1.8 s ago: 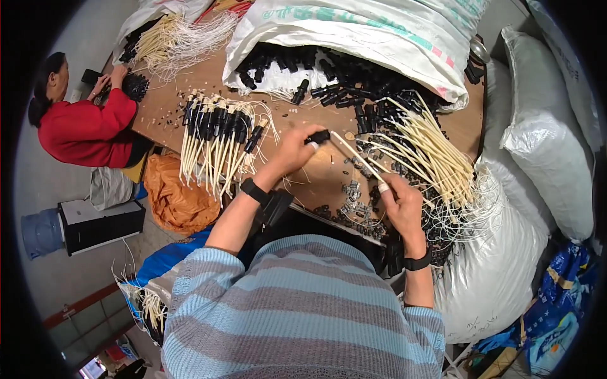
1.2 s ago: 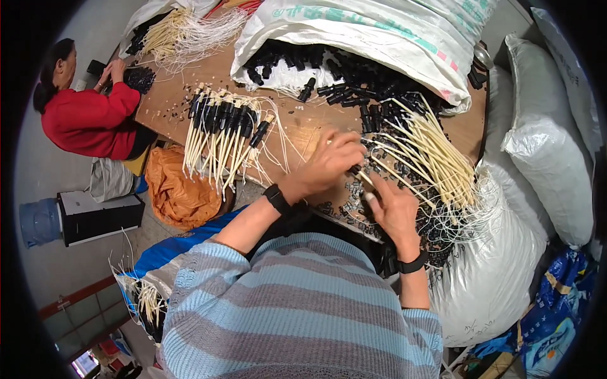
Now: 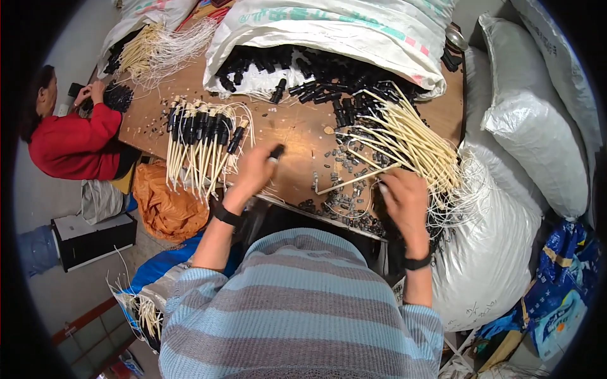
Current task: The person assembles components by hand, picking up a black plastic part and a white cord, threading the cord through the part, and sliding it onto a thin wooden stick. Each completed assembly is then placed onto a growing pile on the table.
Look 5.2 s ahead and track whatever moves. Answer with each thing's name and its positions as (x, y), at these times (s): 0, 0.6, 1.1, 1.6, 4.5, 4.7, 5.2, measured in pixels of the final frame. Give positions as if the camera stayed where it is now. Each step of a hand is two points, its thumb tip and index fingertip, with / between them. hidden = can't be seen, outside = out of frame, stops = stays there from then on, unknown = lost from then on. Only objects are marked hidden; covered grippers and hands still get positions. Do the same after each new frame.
black plastic part: (276, 152) (334, 163) (332, 176) (328, 154) (303, 164) (304, 164) (299, 174)
thin pale stick with white cord: (358, 178) (377, 165) (352, 181) (342, 141) (324, 139) (325, 139) (315, 164)
left hand: (272, 162)/(281, 146) (325, 161)/(342, 158) (324, 167)/(341, 165) (325, 158)/(328, 155) (306, 180)/(299, 170) (309, 180)/(300, 170) (292, 183)/(300, 165)
right hand: (393, 184)/(393, 176) (401, 186)/(401, 177) (359, 181)/(357, 172) (339, 175)/(341, 172) (318, 183)/(311, 173) (319, 184)/(312, 172) (333, 182)/(329, 174)

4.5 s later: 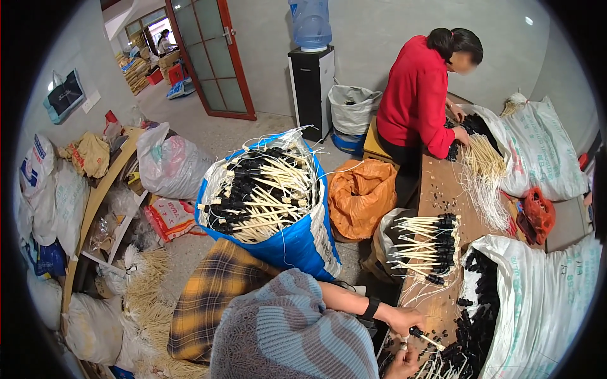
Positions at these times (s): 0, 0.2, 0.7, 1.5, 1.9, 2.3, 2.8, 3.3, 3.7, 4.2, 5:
black plastic part: (415, 332) (415, 332) (409, 331) (402, 347) (407, 349) (404, 353) (399, 358) (406, 355) (406, 357) (410, 350) (436, 282)
thin pale stick with white cord: (430, 341) (429, 342) (417, 338) (407, 355) (407, 350) (406, 345) (406, 339) (410, 320) (414, 339) (416, 363) (423, 276)
left hand: (403, 336)/(411, 330) (403, 338)/(411, 330) (403, 327)/(416, 330) (398, 339)/(414, 348) (406, 344)/(416, 348) (400, 346)/(406, 351) (421, 328)/(426, 331) (412, 351)/(422, 352) (414, 347)/(423, 348) (405, 346)/(412, 350) (442, 316)/(457, 317)
right hand: (404, 346)/(412, 339) (404, 347)/(412, 340) (406, 356)/(412, 352) (404, 357)/(410, 352) (405, 355)/(411, 352) (399, 355)/(403, 352) (404, 364)/(401, 363) (411, 357)/(411, 355) (413, 361)/(414, 360) (402, 363)/(416, 356) (407, 363)/(413, 363)

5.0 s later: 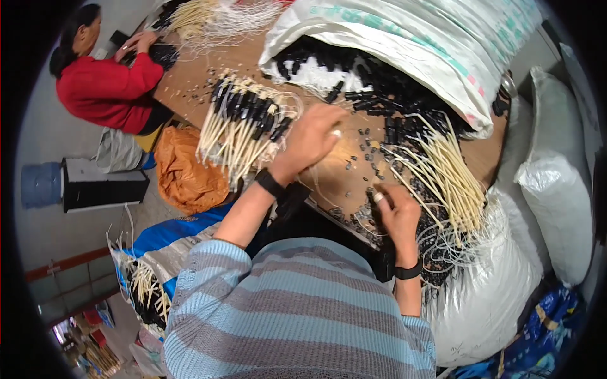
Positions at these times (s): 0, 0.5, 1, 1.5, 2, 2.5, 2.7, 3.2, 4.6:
black plastic part: hidden (369, 122) (366, 144) (351, 151) (314, 137) (320, 141) (323, 146) (330, 162) (362, 191)
thin pale stick with white cord: hidden (401, 182) (412, 196) (386, 177) (356, 157) (361, 156) (356, 154) (345, 148) (368, 192)
left hand: (332, 133)/(344, 112) (353, 135)/(368, 132) (359, 147)/(368, 135) (344, 159)/(360, 145) (305, 146)/(315, 133) (321, 150)/(332, 143) (359, 182)/(360, 172) (332, 171)/(331, 164) (356, 191)/(373, 183)
right hand: (378, 194)/(382, 186) (409, 201)/(403, 206) (469, 246)/(477, 237) (434, 190)/(437, 179) (379, 185)/(380, 171) (378, 182)/(378, 170) (368, 178)/(372, 165) (388, 204)/(389, 187) (369, 198)/(370, 190)

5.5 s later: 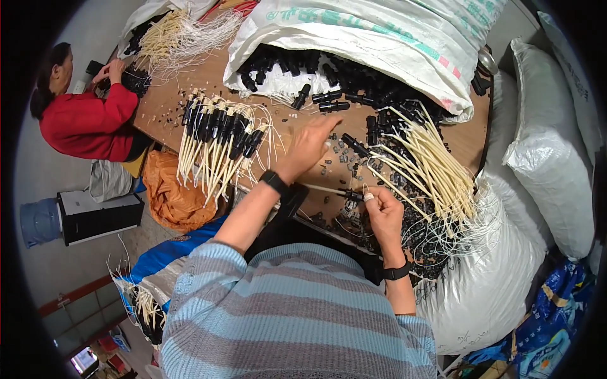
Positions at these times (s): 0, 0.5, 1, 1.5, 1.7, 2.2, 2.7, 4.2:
black plastic part: (353, 196) (353, 185) (354, 195) (358, 194) (357, 189) (245, 124) hidden hidden
thin pale stick with white cord: (324, 189) (305, 180) (300, 186) (297, 182) (289, 179) hidden hidden hidden
black plastic part: (355, 145) (355, 145) (355, 145) (355, 145) (355, 145) (355, 145) (352, 148) (332, 175)
thin pale stick with white cord: (397, 192) (397, 192) (397, 192) (397, 192) (397, 192) (397, 192) (386, 180) (347, 173)
left hand: (326, 135)/(340, 123) (356, 186)/(364, 177) (349, 187)/(356, 178) (344, 195)/(358, 180) (343, 192)/(350, 184) (248, 125)/(246, 109) (346, 152)/(359, 143) (324, 180)/(339, 167)
right hand: (366, 195)/(363, 193) (363, 187)/(359, 188) (363, 192)/(362, 192) (365, 204)/(369, 190) (357, 190)/(359, 182) (349, 193)/(353, 183) (409, 199)/(411, 194) (355, 192)/(354, 185)

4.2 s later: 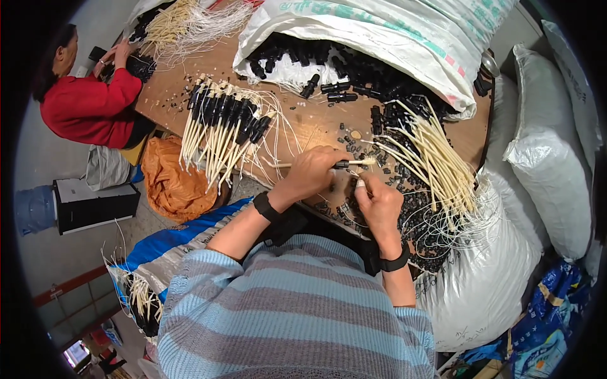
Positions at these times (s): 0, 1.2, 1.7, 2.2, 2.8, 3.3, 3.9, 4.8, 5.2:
black plastic part: (340, 164) (354, 184) (356, 183) (357, 187) (361, 177) (350, 177) (246, 113) hidden hidden
thin pale stick with white cord: (355, 162) (330, 179) hidden hidden hidden (369, 179) hidden hidden hidden
black plastic part: (376, 119) (376, 119) (376, 119) (376, 119) (376, 119) (376, 119) (376, 119) (342, 128) (341, 142)
thin pale stick with white cord: hidden hidden hidden hidden hidden hidden hidden (380, 148) (368, 168)
left hand: (331, 169)/(346, 156) (327, 118)/(328, 104) (352, 167)/(357, 163) (352, 177)/(359, 170) (350, 168)/(362, 161) (347, 186)/(358, 177) (246, 120)/(241, 105) (329, 136)/(347, 120) (329, 144)/(346, 139)
right hand: (362, 182)/(361, 175) (366, 187)/(365, 181) (368, 177)/(365, 179) (363, 181)/(363, 178) (382, 182)/(378, 175) (370, 197)/(364, 178) (347, 187)/(350, 178) (400, 183)/(401, 172) (389, 194)/(389, 181)

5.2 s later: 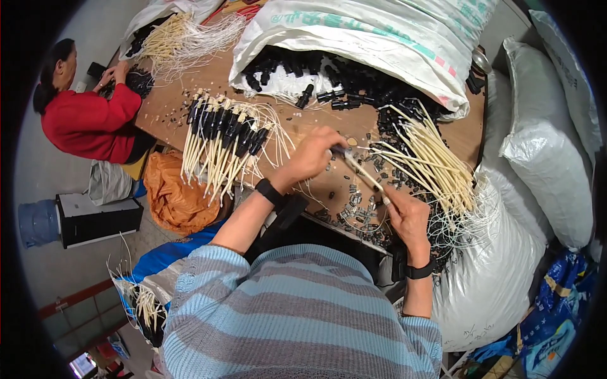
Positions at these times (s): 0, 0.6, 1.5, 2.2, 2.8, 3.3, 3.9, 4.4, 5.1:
black plastic part: (339, 150) (342, 172) (325, 158) (345, 173) (348, 186) (348, 188) (360, 192) (364, 187) (353, 179)
thin pale stick with white cord: (366, 174) (381, 184) (342, 147) (363, 164) (360, 185) (347, 184) (332, 183) (310, 171) (374, 179)
left hand: (326, 152)/(343, 147) (343, 173)/(351, 167) (329, 167)/(333, 162) (341, 189)/(353, 179) (332, 187)/(350, 178) (339, 185)/(352, 179) (333, 136)/(346, 127) (358, 177)/(377, 164) (344, 187)/(359, 173)
right hand: (388, 199)/(387, 186) (411, 196)/(419, 175) (369, 188)/(368, 181) (358, 198)/(359, 187) (361, 193)/(359, 187) (358, 193)/(358, 185) (371, 193)/(370, 192) (368, 180)/(363, 182) (372, 195)/(368, 179)

